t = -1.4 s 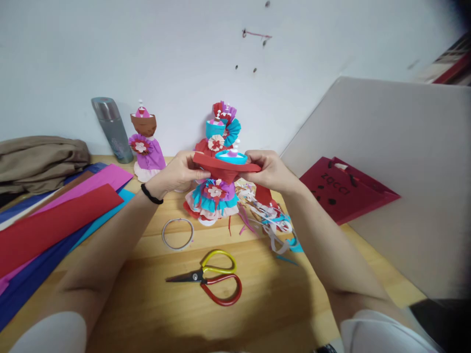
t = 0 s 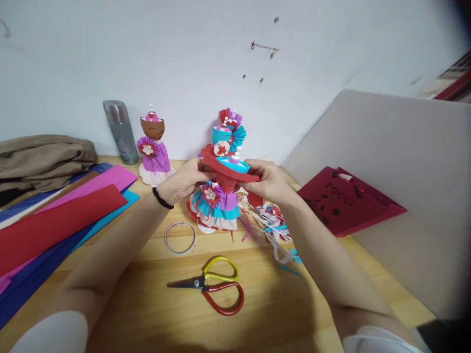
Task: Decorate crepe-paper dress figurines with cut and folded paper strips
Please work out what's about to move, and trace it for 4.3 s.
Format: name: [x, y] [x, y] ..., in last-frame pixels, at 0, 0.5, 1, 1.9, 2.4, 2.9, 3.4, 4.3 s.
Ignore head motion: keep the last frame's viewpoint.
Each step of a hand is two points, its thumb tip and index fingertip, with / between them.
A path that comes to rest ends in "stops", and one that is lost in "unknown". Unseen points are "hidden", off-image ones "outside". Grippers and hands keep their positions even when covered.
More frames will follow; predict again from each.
red crepe-paper strip: [230, 172] [231, 173] [230, 174] [229, 178] [229, 178] [224, 179] [215, 180] [210, 196]
dress figurine with red bodice and purple, blue and pink tiered skirt: [220, 198] [220, 199] [219, 199] [218, 199] [217, 197] [213, 196] [210, 198] [211, 209]
left hand: [223, 180]/[225, 167] [221, 177]/[219, 169] [221, 174]/[222, 164] [223, 179]/[232, 157] [222, 179]/[230, 166] [207, 187]/[220, 180] [222, 195]/[224, 184] [211, 208]/[222, 191]
right hand: [236, 185]/[234, 179] [235, 188]/[235, 182] [233, 187]/[232, 181] [227, 189]/[222, 157] [227, 186]/[224, 158] [224, 185]/[219, 158] [223, 189]/[215, 164] [221, 189]/[223, 189]

